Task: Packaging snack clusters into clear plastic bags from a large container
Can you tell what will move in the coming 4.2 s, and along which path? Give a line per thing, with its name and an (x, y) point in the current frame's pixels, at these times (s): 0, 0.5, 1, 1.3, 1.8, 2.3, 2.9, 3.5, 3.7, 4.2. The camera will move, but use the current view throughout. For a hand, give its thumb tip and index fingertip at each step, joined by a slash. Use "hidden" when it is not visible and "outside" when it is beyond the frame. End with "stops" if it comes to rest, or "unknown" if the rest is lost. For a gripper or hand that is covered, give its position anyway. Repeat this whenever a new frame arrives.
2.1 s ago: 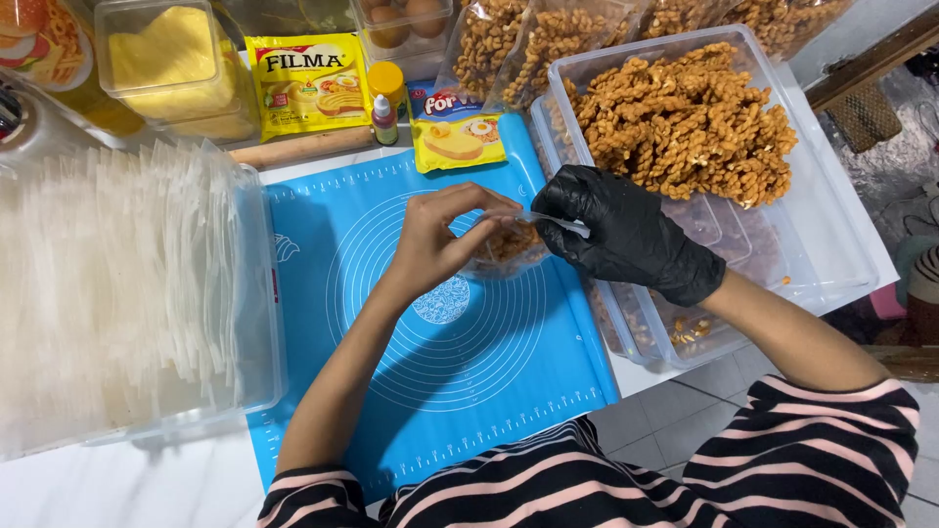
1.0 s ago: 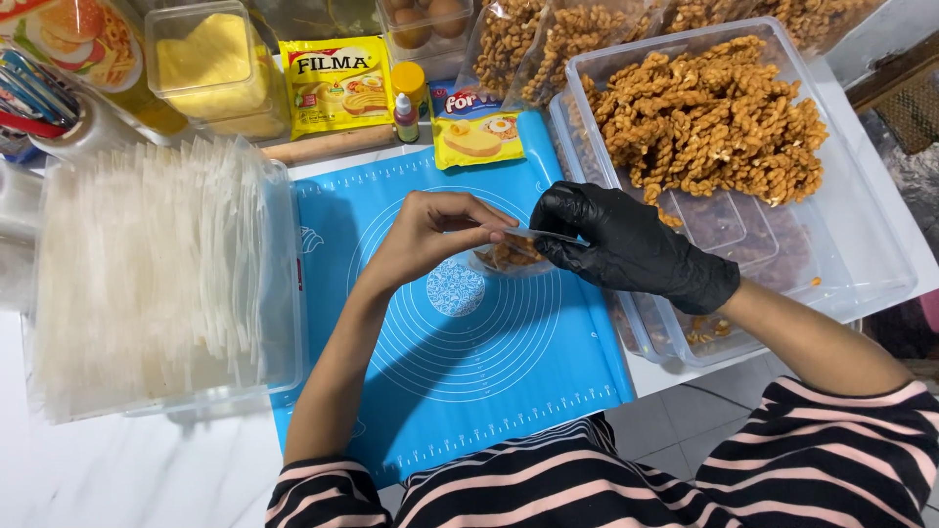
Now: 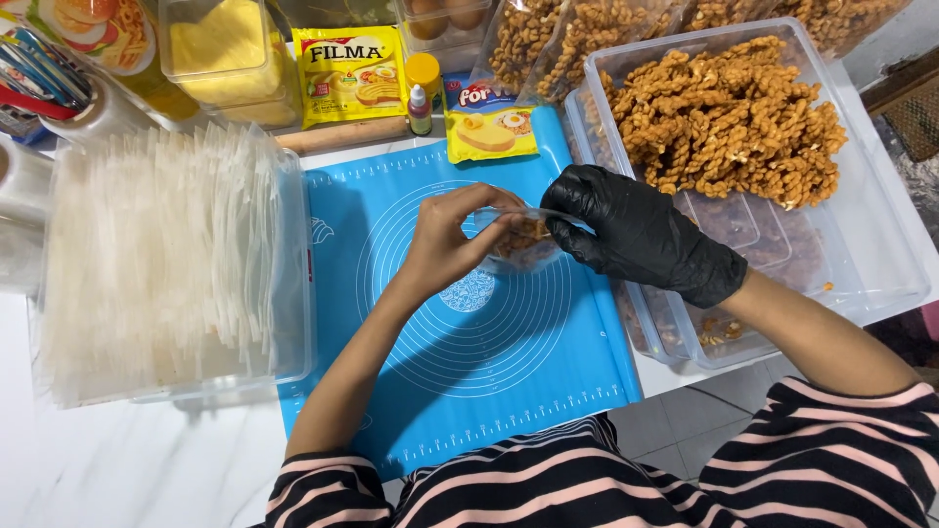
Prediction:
clear bag filled with snacks: (521, 238) (513, 235) (504, 223) (497, 186) (493, 112) (483, 51) (481, 49) (457, 52) (451, 59) (459, 50)
left hand: (514, 216)/(521, 213) (503, 211)/(509, 206) (475, 196)/(491, 186) (460, 182)/(477, 165) (410, 152)/(404, 110) (402, 155)/(404, 118) (409, 160)/(413, 128) (411, 161)/(417, 130) (430, 156)/(433, 118) (417, 66)/(396, 8)
right hand: (552, 234)/(537, 206) (575, 230)/(563, 197) (589, 224)/(567, 189) (569, 199)/(548, 148) (556, 82)/(533, 60) (529, 4)/outside outside outside (508, 8)/outside outside/(479, 8)

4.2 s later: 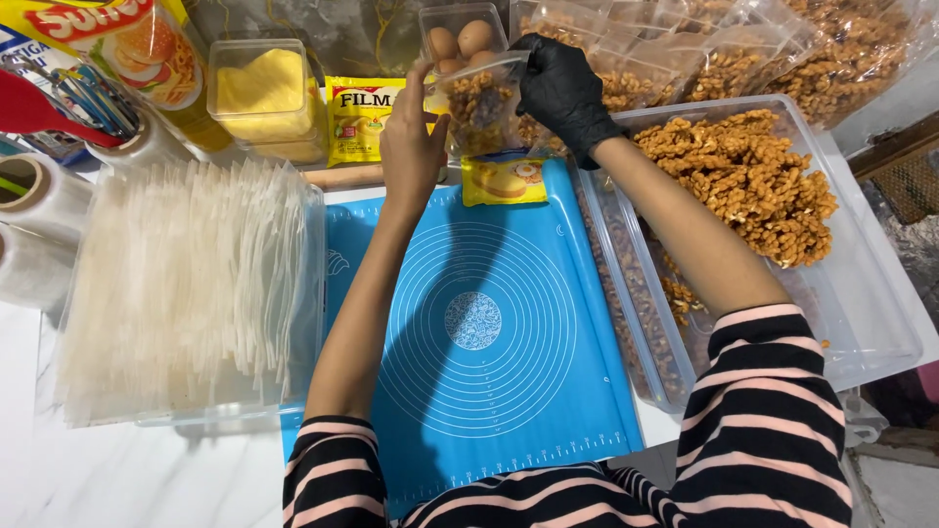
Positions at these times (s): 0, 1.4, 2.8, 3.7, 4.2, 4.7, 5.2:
clear bag filled with snacks: (484, 106) (491, 85) (494, 95) stops
clear plastic zip bag: hidden hidden (468, 286) (472, 257) (476, 256) (480, 257) (507, 238)
left hand: (445, 117)/(432, 69) (453, 86)/(413, 23) (423, 298)/(447, 282) (535, 297)/(536, 236) (536, 292)/(540, 244) (538, 289)/(540, 248) (515, 294)/(536, 249)
right hand: (512, 64)/(504, 71) (550, 84)/(517, 54) (515, 275)/(512, 234) (534, 268)/(527, 256) (532, 272)/(529, 255) (530, 276)/(531, 255) (532, 291)/(535, 280)

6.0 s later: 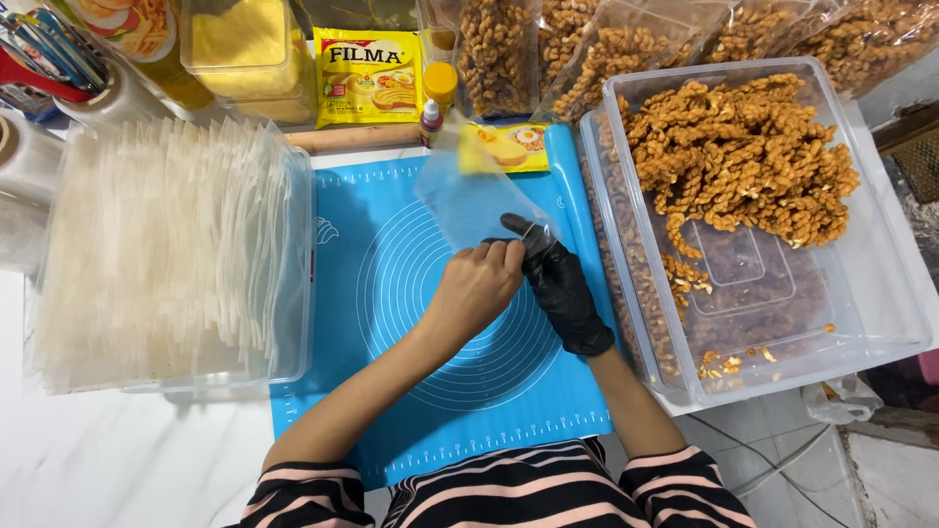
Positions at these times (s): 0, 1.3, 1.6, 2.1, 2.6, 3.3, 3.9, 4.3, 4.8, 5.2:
clear plastic zip bag: (477, 191) (456, 204) (453, 202) (480, 190) (483, 194) (475, 227) (478, 225) (454, 222) (455, 217) (515, 207)
left hand: (512, 258)/(510, 259) (492, 240)/(489, 244) (491, 238)/(489, 243) (515, 256)/(516, 263) (453, 251)/(509, 203) (428, 214)/(460, 191) (425, 271)/(463, 161) (498, 260)/(527, 227) (482, 264)/(512, 195) (550, 263)/(575, 181)
right hand: (533, 246)/(547, 225) (522, 255)/(505, 225) (516, 256)/(492, 233) (485, 265)/(463, 239) (485, 262)/(464, 234) (498, 269)/(483, 244) (498, 271)/(482, 249) (511, 284)/(505, 275) (704, 318)/(709, 306) (687, 284)/(684, 257)

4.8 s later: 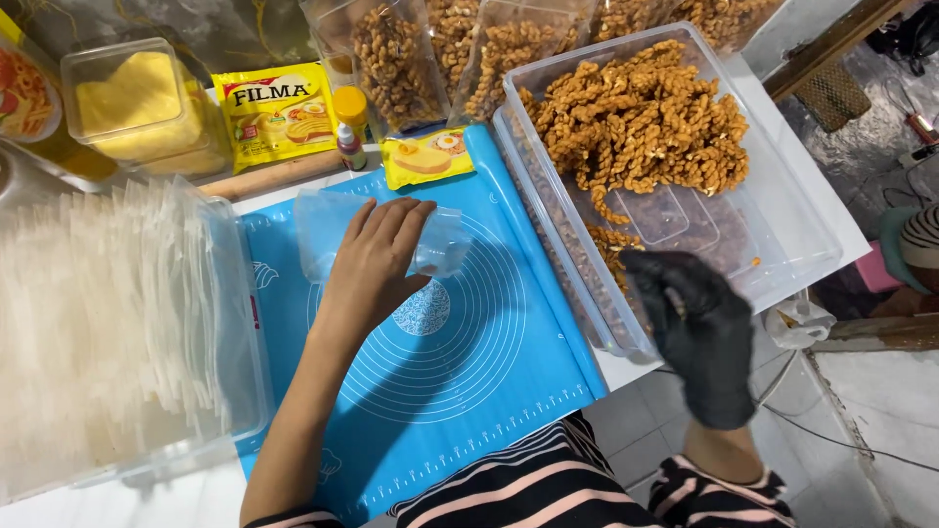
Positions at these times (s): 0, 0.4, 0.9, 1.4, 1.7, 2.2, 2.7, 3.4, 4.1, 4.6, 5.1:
clear plastic zip bag: (384, 236) (438, 215) (436, 221) (429, 218) (425, 218) (425, 223) (421, 218) (425, 223) stops
twisted snack stick: (612, 238) (605, 230) (584, 220) hidden hidden hidden hidden hidden hidden hidden hidden
curved twisted snack stick: (603, 207) (603, 207) (603, 207) (603, 207) (607, 211) (545, 234) hidden hidden hidden hidden hidden
left hand: (424, 276)/(433, 203) (486, 261)/(488, 179) (484, 268)/(478, 180) (480, 267)/(467, 171) (479, 267)/(464, 174) (481, 268)/(467, 174) (467, 269)/(460, 168) (470, 274)/(465, 174) (477, 268)/(456, 176) (473, 276)/(460, 174) (471, 273)/(456, 173)
right hand: (631, 281)/(631, 269) (622, 252)/(614, 228) (608, 237)/(601, 209) (614, 187)/(608, 167) (625, 234)/(619, 207) (575, 254)/(561, 225) (594, 186)/(584, 171) (564, 211)/(558, 174) (549, 252)/(533, 217) (557, 201)/(544, 181) (577, 207)/(565, 175)

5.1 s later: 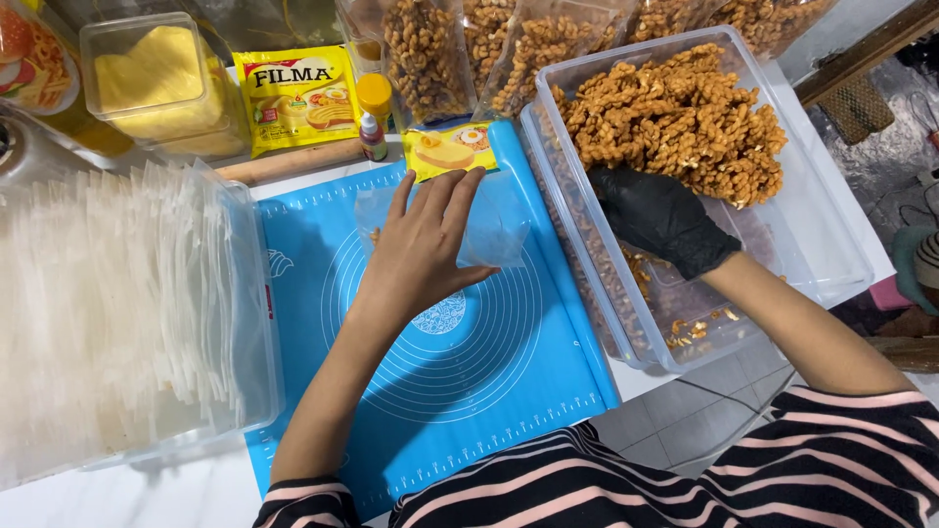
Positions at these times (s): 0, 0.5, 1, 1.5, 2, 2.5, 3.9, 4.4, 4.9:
twisted snack stick: hidden hidden hidden hidden (621, 209) (512, 232) hidden hidden hidden
left hand: (491, 272)/(483, 168) (490, 272)/(483, 169) (499, 274)/(482, 174) (500, 282)/(487, 175) (495, 282)/(485, 172) (509, 285)/(488, 180) stops
right hand: (600, 209)/(589, 175) (607, 221)/(595, 186) (613, 222)/(590, 196) (614, 190)/(597, 169) (634, 225)/(640, 207) (539, 239)/(541, 211) (540, 245)/(535, 207) (621, 195)/(615, 180) (618, 211)/(612, 190)

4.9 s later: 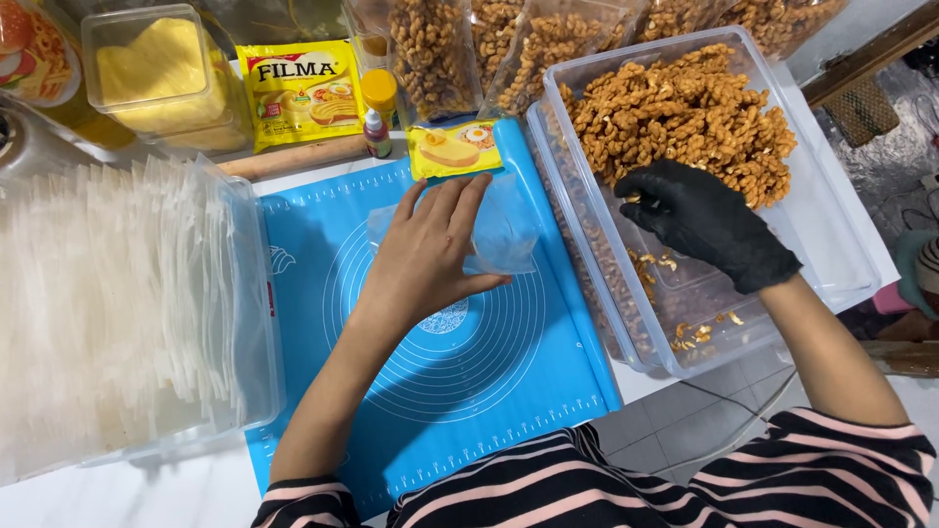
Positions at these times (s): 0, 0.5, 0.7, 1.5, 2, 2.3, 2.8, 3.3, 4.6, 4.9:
small snack piece: (632, 198) (511, 238) hidden hidden hidden hidden hidden hidden hidden hidden
small snack piece: hidden hidden hidden (621, 201) (486, 250) stops
right hand: (624, 212)/(619, 190) (561, 270)/(512, 248) (606, 231)/(570, 208) (617, 213)/(614, 194) (554, 277)/(513, 247) (682, 185)/(660, 160) (631, 208)/(626, 170) (627, 201)/(617, 165) (645, 216)/(617, 202) (631, 217)/(638, 193)

